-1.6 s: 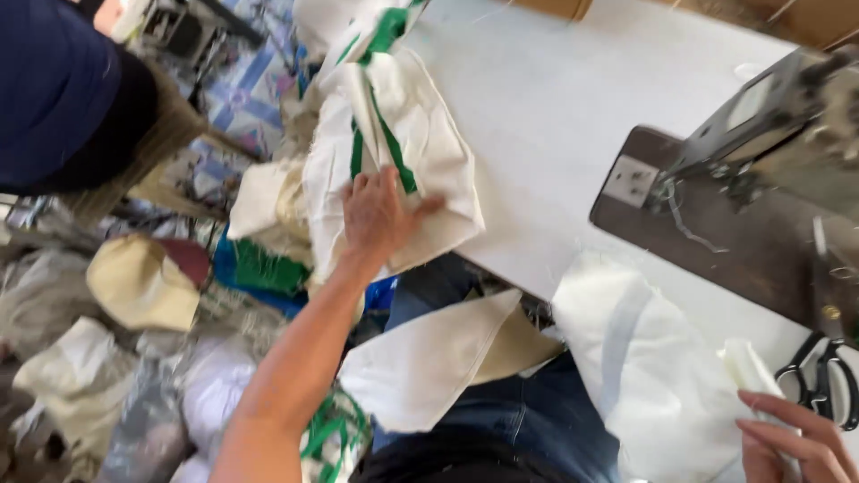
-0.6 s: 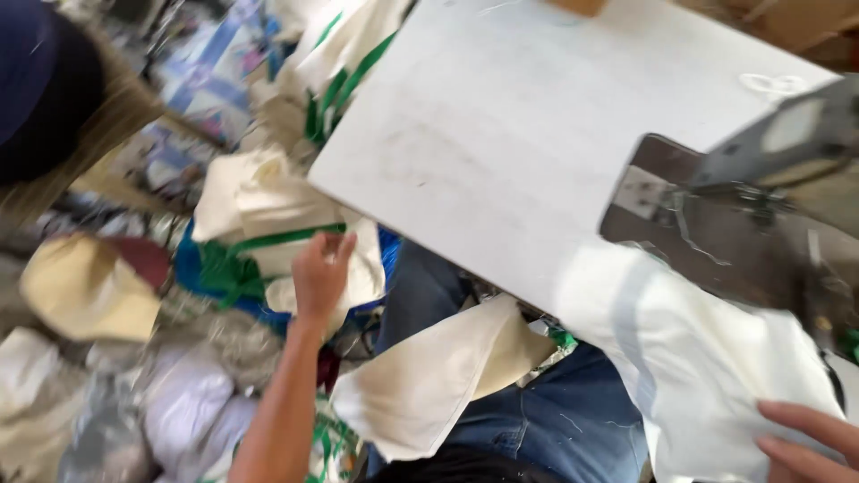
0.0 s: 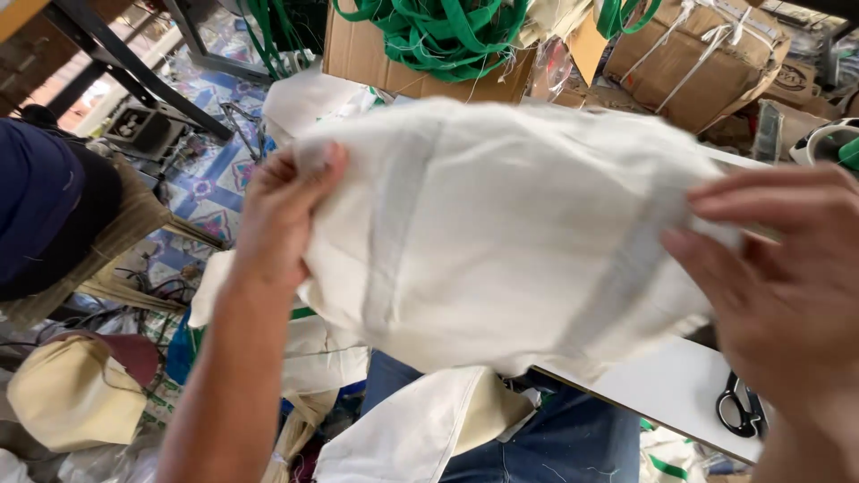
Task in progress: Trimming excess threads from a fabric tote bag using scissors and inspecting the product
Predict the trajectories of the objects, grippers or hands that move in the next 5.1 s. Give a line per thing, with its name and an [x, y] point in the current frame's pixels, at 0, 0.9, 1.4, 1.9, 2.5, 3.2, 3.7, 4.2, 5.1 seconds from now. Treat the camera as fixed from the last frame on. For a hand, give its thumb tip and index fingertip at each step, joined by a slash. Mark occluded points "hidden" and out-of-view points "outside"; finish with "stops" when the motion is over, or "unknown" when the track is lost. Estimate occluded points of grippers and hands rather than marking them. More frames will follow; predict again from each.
white tote panel with green strap: [503, 235] [469, 215] [470, 224] stops
cream lining with white pocket: [416, 427] [416, 427] [416, 422] [422, 399] [435, 419] [428, 427] [440, 397] [408, 274] [436, 279]
left hand: [347, 161]/[345, 157] [404, 236]/[383, 202] outside/[405, 434] [380, 428]/[374, 396] [353, 373]/[364, 373] [386, 420]/[386, 405] [397, 404]/[373, 408] unknown
right hand: [676, 227]/[715, 208] [481, 314]/[492, 278] [456, 395]/[451, 393] [471, 369]/[450, 358] [459, 452]/[434, 455] [418, 399]/[405, 380] [454, 413]/[442, 395] [529, 267]/[547, 280] [547, 254]/[550, 259]

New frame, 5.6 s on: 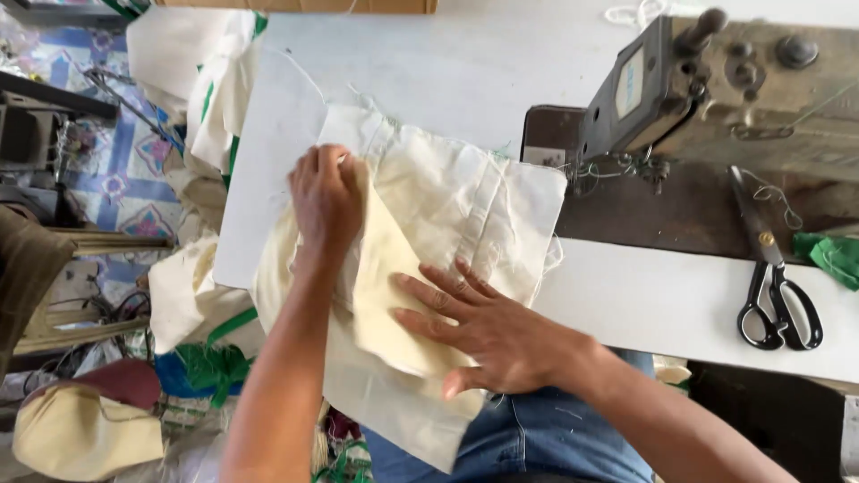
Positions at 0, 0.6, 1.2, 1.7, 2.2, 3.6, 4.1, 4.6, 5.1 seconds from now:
white tote panel with green strap: [463, 215] [493, 251] [476, 255] [512, 296] [507, 283] hidden hidden hidden hidden
cream lining with white pocket: [376, 322] [351, 313] [326, 321] [384, 327] [379, 318] [395, 285] [392, 295] [401, 262] [393, 272]
left hand: [346, 158]/[342, 159] [399, 172]/[395, 169] [310, 158]/[309, 156] [398, 159]/[388, 162] [364, 169]/[360, 173] [383, 133]/[380, 132] [376, 124]/[377, 124] [382, 122]/[372, 116] [385, 123]/[377, 122]
right hand: [451, 386]/[398, 309] [439, 369]/[458, 263] [400, 289]/[410, 254] [451, 222]/[444, 189] [383, 166]/[383, 113] [531, 279]/[531, 260] [548, 280]/[545, 264] [547, 270]/[561, 266] [549, 280]/[566, 280]

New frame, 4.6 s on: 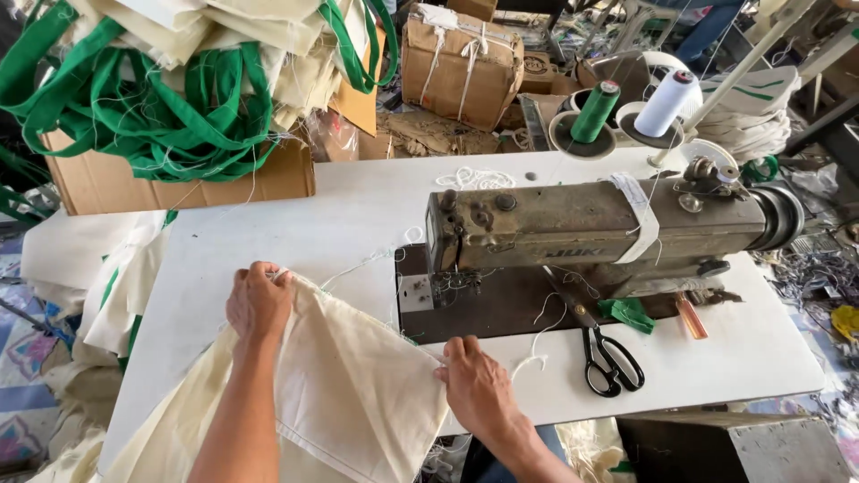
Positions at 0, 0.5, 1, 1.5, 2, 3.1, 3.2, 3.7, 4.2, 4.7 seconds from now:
cream lining with white pocket: [315, 396] [308, 407] [279, 428] [261, 382] [261, 382] [251, 387] [251, 388] [253, 395] [239, 426] [242, 410]
black-handled scissors: [591, 329] [591, 329] [591, 329] [591, 329] [588, 323] [408, 449] [408, 450] [406, 451] [383, 423] [434, 460]
left hand: [285, 275]/[276, 271] [288, 275]/[281, 275] [320, 304]/[289, 282] [320, 288]/[292, 262] [322, 306]/[300, 274] [332, 346]/[309, 305] [332, 346]/[309, 305] [337, 356]/[315, 311] [342, 396]/[319, 347] [303, 359]/[276, 317]
right hand: [440, 368]/[449, 362] [440, 376]/[452, 372] [425, 413]/[427, 389] [498, 460]/[517, 379] [608, 386]/[614, 346] outside/[418, 461] outside/[420, 465] outside/[419, 476] outside/[389, 443] outside

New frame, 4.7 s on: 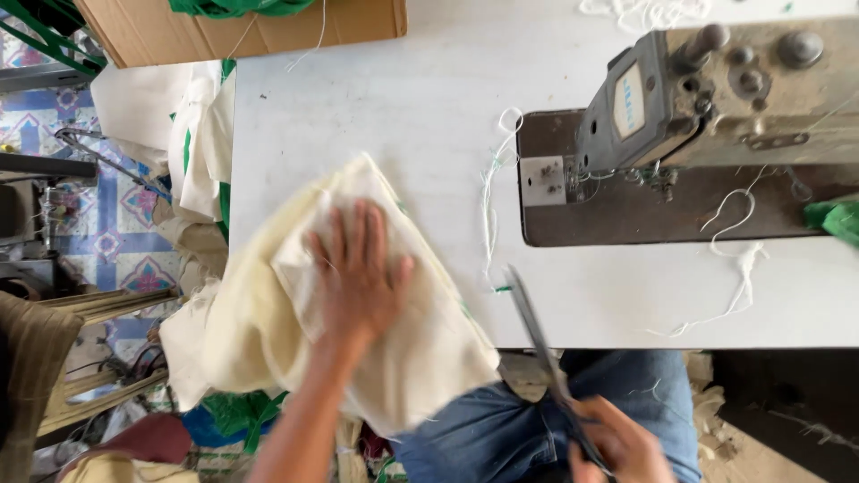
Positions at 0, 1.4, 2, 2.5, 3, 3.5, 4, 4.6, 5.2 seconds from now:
white tote panel with green strap: hidden hidden hidden hidden outside outside [671, 435] outside [645, 388]
cream lining with white pocket: [349, 302] [351, 239] [350, 253] [374, 289] [457, 436] [609, 401] [848, 346] outside hidden
black-handled scissors: [553, 369] [821, 260] stops
left hand: [411, 258]/[376, 208] [447, 182]/[428, 123] [506, 363]/[499, 326] [452, 444]/[447, 375] outside [465, 448]/[434, 476] outside/[597, 364] outside [407, 330]/[399, 287]
right hand: [574, 443]/[568, 405] [564, 400]/[551, 386] [487, 252]/[461, 226] [538, 369]/[481, 291] [621, 461]/[632, 461] outside outside outside outside

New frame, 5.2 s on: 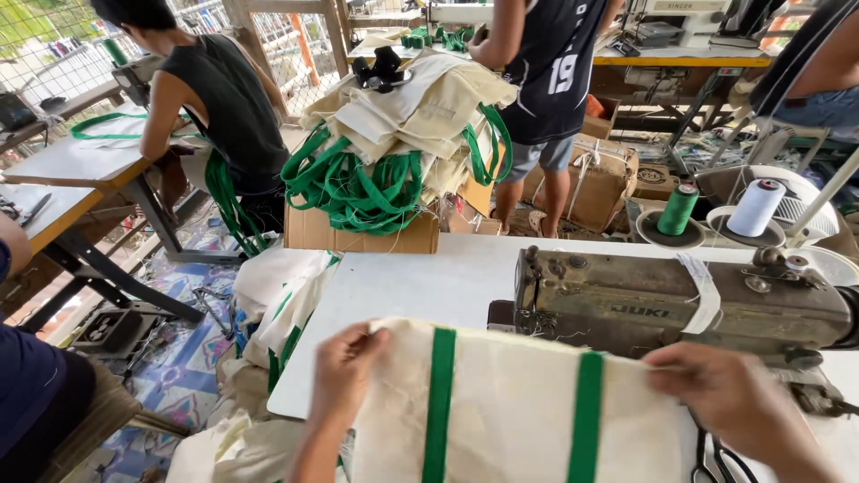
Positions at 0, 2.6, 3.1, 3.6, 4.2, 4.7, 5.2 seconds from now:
white tote panel with green strap: [510, 409] [382, 359] [380, 359] [384, 343] stops
left hand: [388, 336]/[390, 322] [435, 351]/[415, 314] [430, 363]/[415, 322] [434, 338]/[418, 302] [464, 320]/[448, 292] [467, 319]/[452, 291] [444, 327]/[437, 287]
right hand: [648, 380]/[642, 369] outside [473, 374]/[476, 370] [477, 422]/[480, 397] [475, 435]/[473, 405] [472, 436]/[473, 410] [432, 327]/[434, 305]

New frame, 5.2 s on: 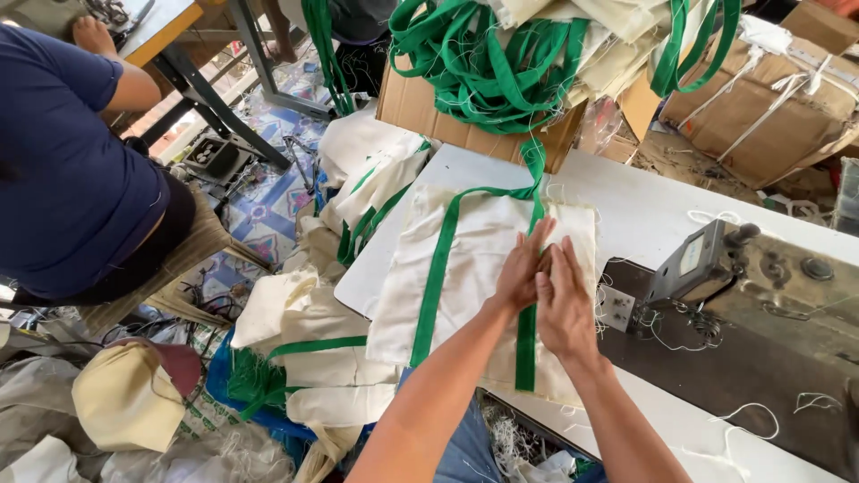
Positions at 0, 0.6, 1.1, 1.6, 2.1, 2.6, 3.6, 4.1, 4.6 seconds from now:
white tote panel with green strap: [476, 288] [481, 290] [486, 281] [488, 285] [489, 282] [486, 284] [502, 280] stops
left hand: [546, 264]/[554, 216] [457, 242]/[447, 205] [419, 202]/[401, 185] [439, 192]/[428, 175] [424, 196]/[420, 184] [425, 191]/[411, 178] [559, 240]/[557, 210] [565, 243]/[564, 213] [589, 266]/[588, 227]
right hand: [541, 271]/[550, 243] [511, 293]/[517, 262] [511, 291]/[521, 261] [510, 294]/[521, 263] [510, 292]/[521, 261] [513, 293]/[522, 262] [520, 292]/[531, 260] [513, 333]/[526, 296] [610, 434]/[620, 402]

